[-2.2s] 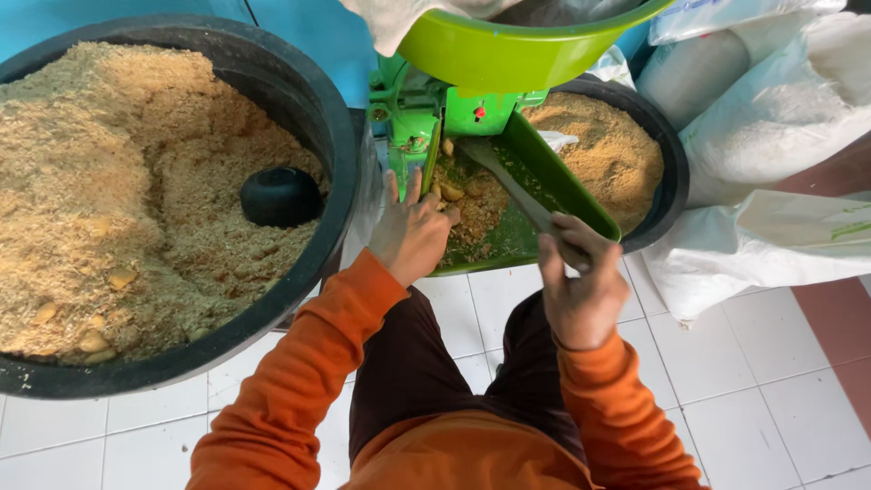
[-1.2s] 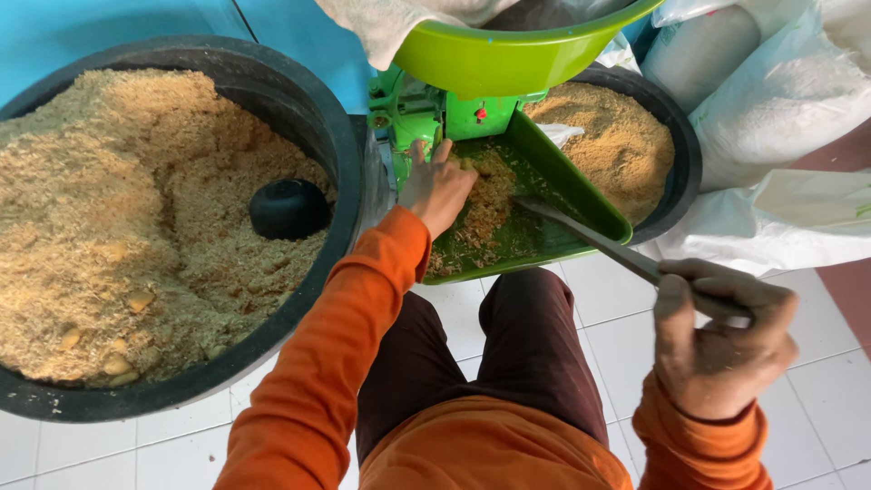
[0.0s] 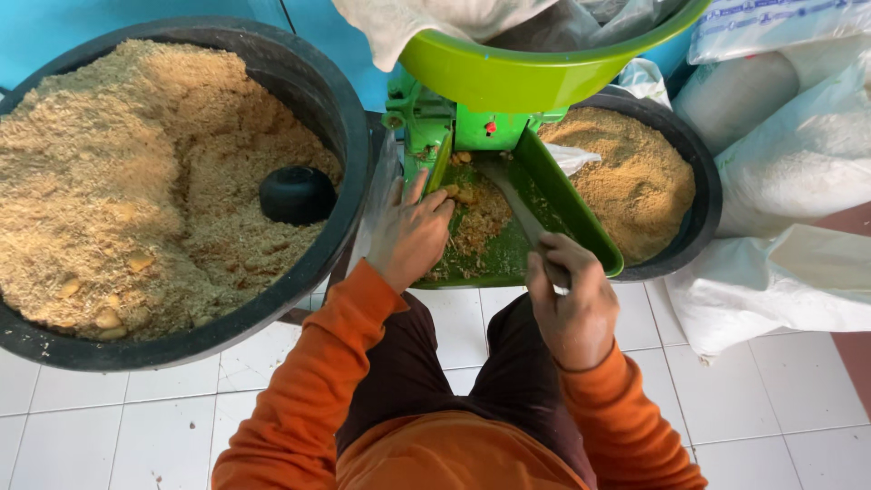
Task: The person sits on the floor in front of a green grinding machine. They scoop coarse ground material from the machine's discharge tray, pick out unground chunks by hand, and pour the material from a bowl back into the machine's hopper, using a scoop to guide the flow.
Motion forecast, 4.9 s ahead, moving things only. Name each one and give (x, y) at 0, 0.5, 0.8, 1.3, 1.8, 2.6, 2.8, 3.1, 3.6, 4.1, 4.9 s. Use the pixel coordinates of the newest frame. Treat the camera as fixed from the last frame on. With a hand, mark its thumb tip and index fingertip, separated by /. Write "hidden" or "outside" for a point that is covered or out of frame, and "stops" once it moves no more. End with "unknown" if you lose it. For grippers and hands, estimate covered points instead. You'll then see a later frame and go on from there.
wooden spatula: (524, 218) (611, 245) (575, 252) (546, 270) (498, 216) (615, 299) (520, 225) (529, 281) (557, 235) (531, 222) (573, 229)
left hand: (441, 226)/(447, 205) (452, 229)/(454, 221) (443, 223)/(449, 204) (438, 224)/(445, 209) (441, 228)/(449, 207) (435, 219)/(448, 198) (428, 214)/(435, 177) (427, 215)/(427, 175) (428, 213)/(430, 180) stops
right hand: (532, 252)/(555, 251) (671, 289)/(703, 289) (605, 295)/(635, 281) (576, 313)/(615, 307) (508, 265)/(527, 263) (692, 331)/(729, 332) (545, 258)/(571, 247) (569, 312)/(603, 307) (591, 261)/(613, 265) (555, 254)/(576, 250) (645, 273)/(664, 280)

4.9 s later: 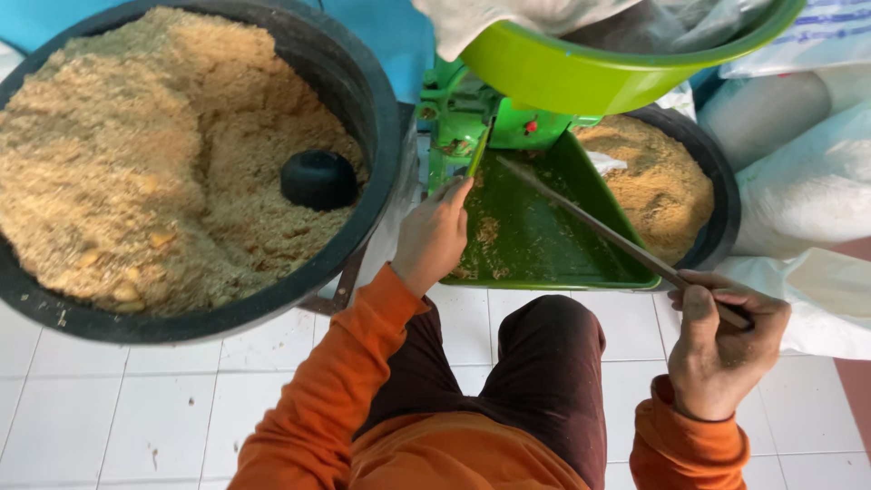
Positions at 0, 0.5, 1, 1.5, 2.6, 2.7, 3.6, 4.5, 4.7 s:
wooden spatula: (615, 238) (555, 218) (530, 217) (527, 225) (325, 194) (329, 210) (318, 184) (355, 117) (381, 119)
black bowl with red inside: (318, 180) (310, 173) (291, 143) (299, 116) (323, 153) (322, 151) (328, 150) (288, 141) (281, 135)
left hand: (465, 211)/(471, 175) (345, 181)/(349, 176) (323, 183)/(321, 124) (329, 116)/(336, 89) (344, 163)/(331, 133) (343, 158)/(329, 131) (332, 133)/(319, 142) (230, 104)/(267, 127) (217, 100)/(264, 109)
right hand: (689, 290)/(708, 298) (655, 277)/(671, 280) (618, 238)/(626, 242) (612, 239)/(620, 239) (339, 177)/(351, 181) (348, 208)/(356, 211) (338, 174)/(347, 180) (383, 152)/(381, 128) (430, 167)/(428, 142)

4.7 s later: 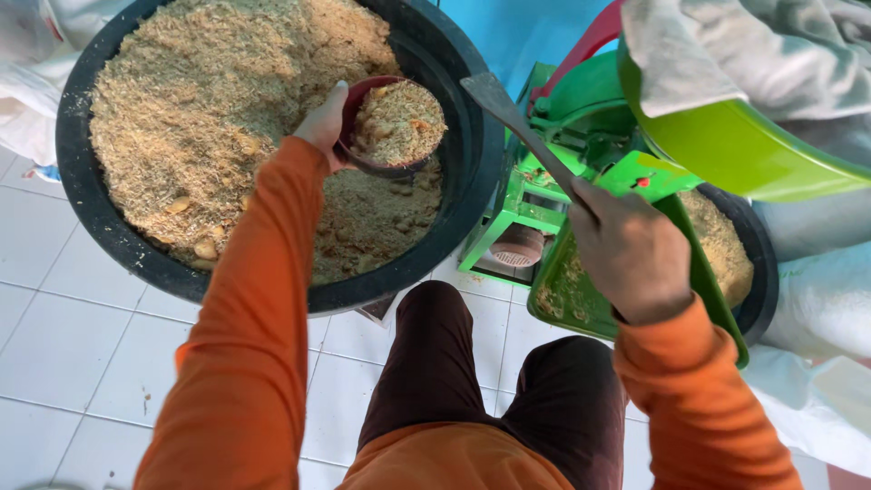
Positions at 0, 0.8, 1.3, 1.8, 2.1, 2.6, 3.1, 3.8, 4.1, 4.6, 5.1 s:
wooden spatula: (536, 147) (785, 344) (796, 349) (814, 400) (825, 376) (806, 347) (666, 268) (515, 192) (431, 183) (427, 171) (424, 162)
black bowl with red inside: (389, 127) (643, 241) (711, 251) (748, 264) (728, 261) (615, 214) (399, 115) (415, 159) (425, 171) (425, 169) (420, 159)
left hand: (343, 78)/(379, 97) (661, 197)/(628, 178) (717, 284)/(726, 215) (717, 308)/(761, 240) (700, 297)/(718, 223) (574, 193)/(555, 163) (409, 116)/(384, 73) (424, 191)/(442, 165) (421, 177)/(438, 157) (430, 178)/(433, 151) (431, 163)/(428, 146)
right hand: (573, 206)/(576, 181) (831, 425)/(838, 392) (819, 410)/(840, 381) (856, 465)/(865, 431) (862, 436)/(869, 407) (854, 406)/outside (757, 346)/(799, 353) (560, 222)/(591, 204) (446, 171)/(466, 164) (407, 225)/(413, 229) (449, 159)/(451, 162)

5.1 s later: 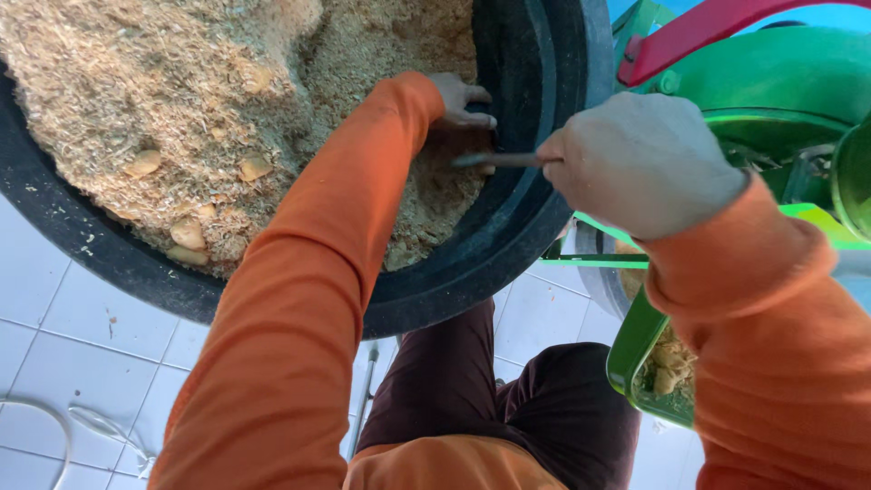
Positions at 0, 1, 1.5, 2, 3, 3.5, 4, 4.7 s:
wooden spatula: (517, 161) (476, 183) (598, 153) (836, 287) outside outside outside outside
black bowl with red inside: (475, 114) (474, 112) (449, 124) (471, 58) (811, 306) (828, 326) (819, 332) (859, 398)
left hand: (492, 126)/(487, 95) (495, 124)/(487, 86) (479, 60)/(469, 68) outside/(487, 3) outside (855, 418)/outside (826, 424)/outside outside
right hand: (559, 167)/(556, 168) (509, 180)/(523, 183) (659, 201)/(657, 177) outside outside outside outside outside

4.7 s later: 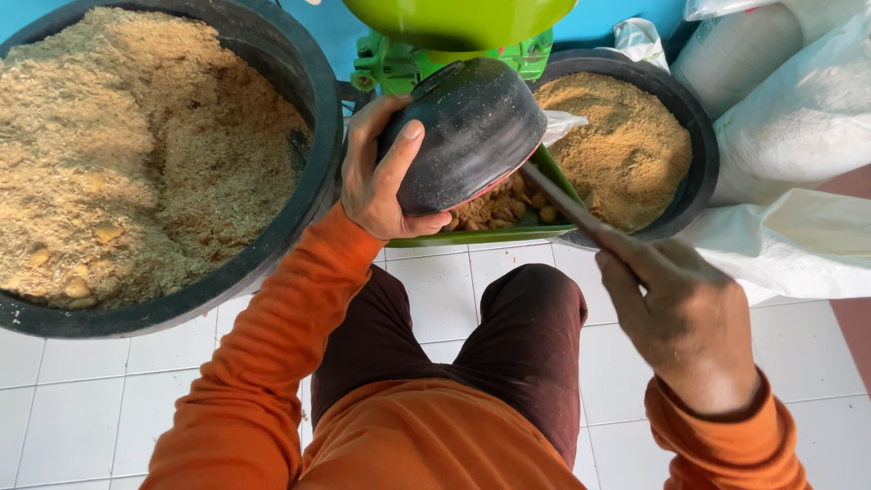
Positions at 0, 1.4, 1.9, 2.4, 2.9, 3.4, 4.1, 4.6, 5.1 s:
wooden spatula: (578, 215) (593, 178) (594, 186) (596, 189) (591, 165) (555, 116) (469, 108) (471, 101) (462, 108)
black bowl with red inside: (463, 136) (270, 144) stops
left hand: (454, 216)/(414, 128) (365, 145)/(365, 137) (451, 165)/(451, 168) (445, 168)/(443, 167) (424, 167)/(436, 158) (418, 165)/(418, 159) (408, 174)/(413, 166) (406, 177)/(414, 165) (405, 182)/(414, 168)
right hand: (610, 266)/(611, 237) (669, 227)/(722, 223) (670, 240)/(724, 240) (666, 242)/(713, 246) (630, 197)/(680, 187) (579, 112)/(619, 106) (500, 110)/(540, 95) (489, 90)/(516, 75) (492, 126)/(523, 113)

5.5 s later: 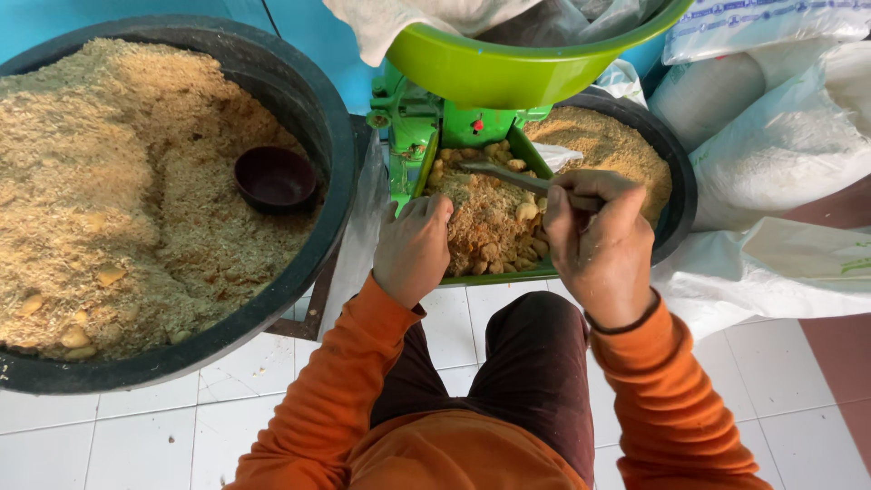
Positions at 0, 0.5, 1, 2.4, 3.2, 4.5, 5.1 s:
wooden spatula: (528, 182) (523, 186) (500, 184) (582, 174) (569, 179) (640, 191) (617, 207)
left hand: (438, 223)/(445, 216) (439, 217)/(445, 211) (431, 204)/(426, 197) (247, 232)/(249, 218) (484, 222)/(477, 196) (520, 208)/(519, 178) (499, 218)/(505, 195)
right hand: (550, 188)/(582, 182) (555, 204)/(587, 205) (518, 216)/(543, 212) (603, 175)/(662, 158) (604, 183)/(638, 178) (726, 248)/(768, 260) (674, 233)/(712, 238)

